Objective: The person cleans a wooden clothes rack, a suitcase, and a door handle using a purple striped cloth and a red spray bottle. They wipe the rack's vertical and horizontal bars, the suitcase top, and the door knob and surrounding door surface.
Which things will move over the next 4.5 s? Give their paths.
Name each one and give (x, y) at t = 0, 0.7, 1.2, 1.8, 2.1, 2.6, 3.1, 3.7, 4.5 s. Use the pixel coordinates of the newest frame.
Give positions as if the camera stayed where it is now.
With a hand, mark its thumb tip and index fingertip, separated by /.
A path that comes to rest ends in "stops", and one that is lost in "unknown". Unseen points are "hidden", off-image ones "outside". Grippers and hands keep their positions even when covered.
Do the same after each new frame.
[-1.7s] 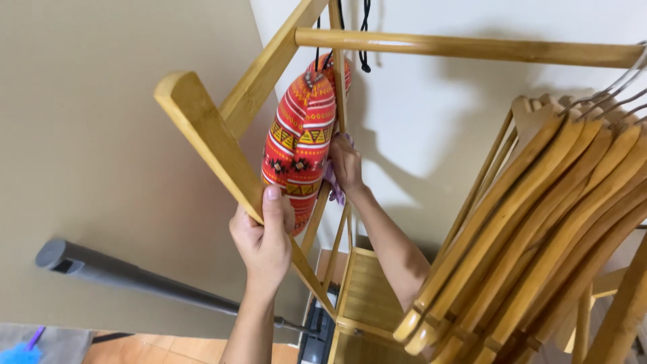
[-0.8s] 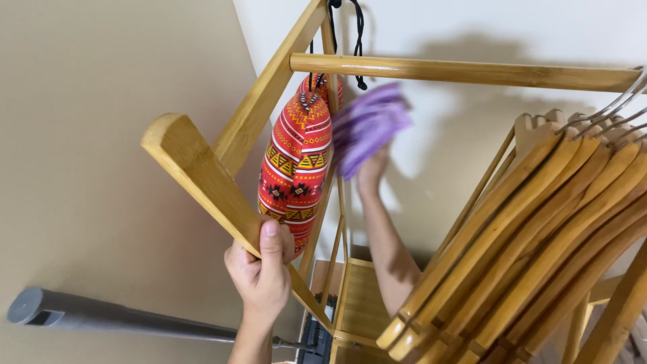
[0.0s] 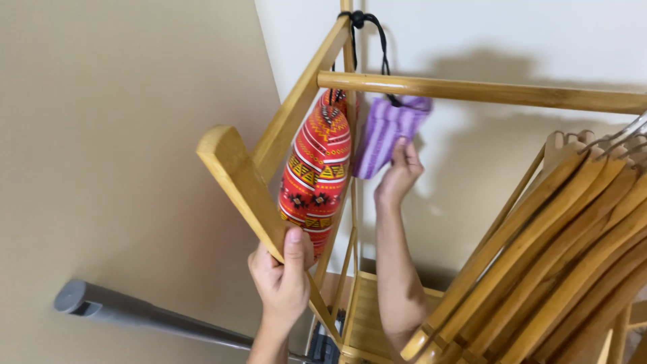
purple striped cloth: (388, 131) (343, 117) (335, 69) (358, 265) (329, 300) (363, 303) (343, 288) (350, 244) (374, 193)
left hand: (294, 232)/(302, 249) (297, 231)/(304, 244) (286, 237)/(293, 248) (275, 239)/(281, 236) (282, 243)/(289, 238) (270, 227)/(281, 231) (284, 230)/(292, 229) (278, 235)/(286, 238) (304, 253)/(312, 253)
right hand: (391, 138)/(386, 131) (335, 130)/(351, 113) (325, 97)/(341, 81) (376, 249)/(361, 247) (325, 305)/(317, 299) (374, 304)/(360, 302) (335, 287)/(340, 290) (340, 233)/(354, 231) (362, 202)/(375, 183)

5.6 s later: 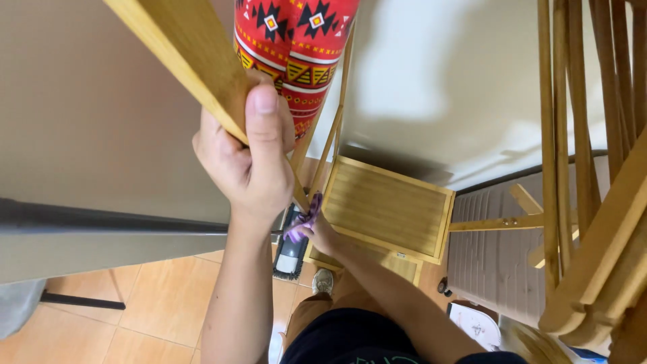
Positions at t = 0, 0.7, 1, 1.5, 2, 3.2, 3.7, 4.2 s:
purple striped cloth: (305, 219) (329, 243) (360, 272) (540, 327) (642, 193) (392, 147) (513, 311) (466, 270)
bunch of wooden hangers: (596, 182) (596, 182) (596, 182) (596, 182) outside (338, 32) (449, 289) (449, 289)
left hand: (263, 94)/(273, 100) (295, 52)/(302, 63) (318, 74)/(313, 64) (452, 205)/(406, 156) (607, 290)/(527, 176) (258, 246)/(180, 221) (506, 319)/(507, 267) (464, 274)/(467, 271)
right hand: (297, 229)/(300, 208) (322, 235)/(327, 219) (356, 269)/(357, 266) (531, 312)/(558, 320) (612, 216)/(588, 193) (407, 115)/(372, 110) (514, 296)/(508, 277) outside

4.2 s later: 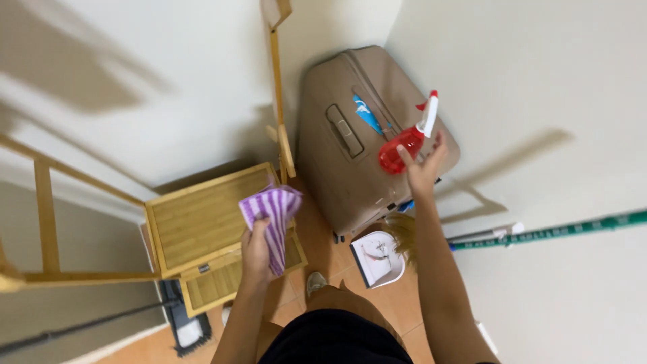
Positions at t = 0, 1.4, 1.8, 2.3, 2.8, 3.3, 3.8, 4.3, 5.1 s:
purple striped cloth: (271, 217) (255, 249) (251, 250) (260, 249) (262, 244) (264, 268) (265, 269) (299, 271) (233, 251)
red spray bottle: (407, 143) (363, 307) (375, 303) (371, 309) (406, 297) (469, 163) (461, 150) (479, 166) hidden
left hand: (267, 221)/(277, 218) (226, 256)/(244, 242) (223, 256)/(242, 243) (233, 253)/(248, 239) (236, 253)/(251, 239) (247, 271)/(251, 262) (252, 272)/(253, 267) (284, 267)/(291, 268) (186, 273)/(167, 281)
right hand: (401, 147)/(439, 130) (338, 283)/(339, 280) (347, 280)/(349, 277) (350, 284)/(353, 282) (384, 266)/(385, 265) (482, 134)/(505, 123) (461, 142)/(489, 127) (323, 262)/(323, 226) (225, 275)/(223, 252)

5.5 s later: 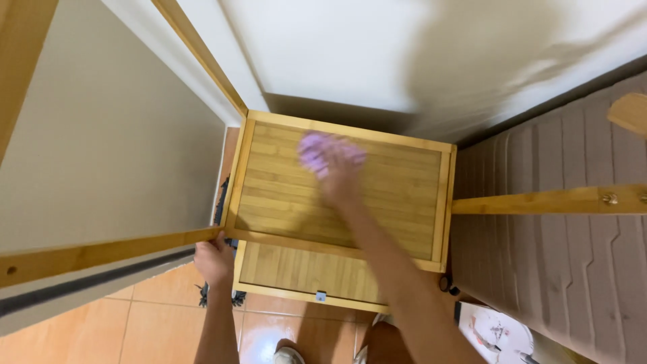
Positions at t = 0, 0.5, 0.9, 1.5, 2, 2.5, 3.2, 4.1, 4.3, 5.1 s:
purple striped cloth: (328, 153) (261, 147) (440, 156) (328, 155) (385, 166) (286, 162) (334, 221) (376, 335) outside outside
left hand: (222, 231)/(216, 229) (224, 223)/(217, 222) (217, 217)/(208, 221) (225, 212)/(219, 208) (223, 214)/(214, 214) (229, 220)/(221, 219) (237, 232)/(214, 229) (316, 334)/(308, 298) (318, 360)/(310, 326) outside
right hand: (321, 174)/(320, 150) (263, 164)/(238, 143) (425, 166)/(434, 137) (303, 171)/(311, 140) (366, 177)/(389, 159) (266, 181)/(268, 155) (326, 234)/(328, 211) (374, 337)/(382, 322) (337, 358)/(335, 341) outside

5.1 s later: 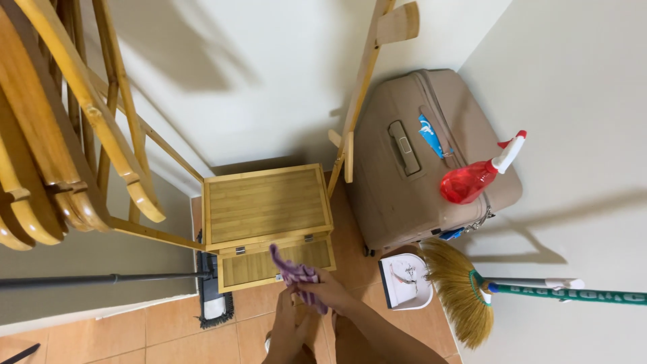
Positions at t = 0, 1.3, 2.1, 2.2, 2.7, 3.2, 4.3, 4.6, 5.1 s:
purple striped cloth: (298, 276) (250, 353) outside outside outside outside outside outside outside
red spray bottle: (477, 176) (477, 202) outside outside outside outside outside outside outside
left hand: (312, 311)/(294, 285) (250, 355)/(245, 359) outside outside outside outside outside outside outside
right hand: (300, 284)/(295, 273) (483, 185)/(512, 168) outside outside outside outside outside outside outside

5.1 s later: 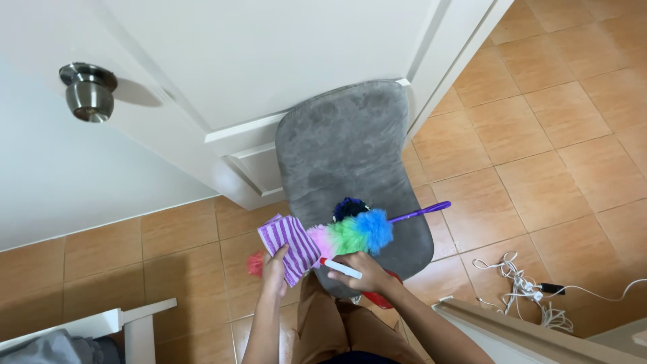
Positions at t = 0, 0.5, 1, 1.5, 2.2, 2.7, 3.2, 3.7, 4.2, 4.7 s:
purple striped cloth: (290, 248) (287, 234) (288, 229) (308, 224) (114, 98) (156, 113) (201, 147) (132, 128) (124, 94) (145, 135)
red spray bottle: (369, 286) (354, 233) (363, 195) (345, 199) stops
left hand: (286, 246)/(289, 238) (282, 231)/(286, 227) (280, 227)/(282, 224) (298, 214)/(300, 213) (168, 195)/(174, 191) (130, 153)/(141, 151) (119, 124)/(125, 120) (88, 137)/(91, 132) (97, 136)/(99, 132) (91, 127)/(87, 119)
right hand: (330, 274)/(334, 268) (338, 217)/(341, 203) (361, 187)/(365, 183) (319, 217)/(315, 212) (89, 125)/(97, 98) (147, 116)/(173, 97) (200, 131)/(189, 143) (142, 85)/(115, 97) (104, 99)/(112, 90) (135, 161)/(123, 131)

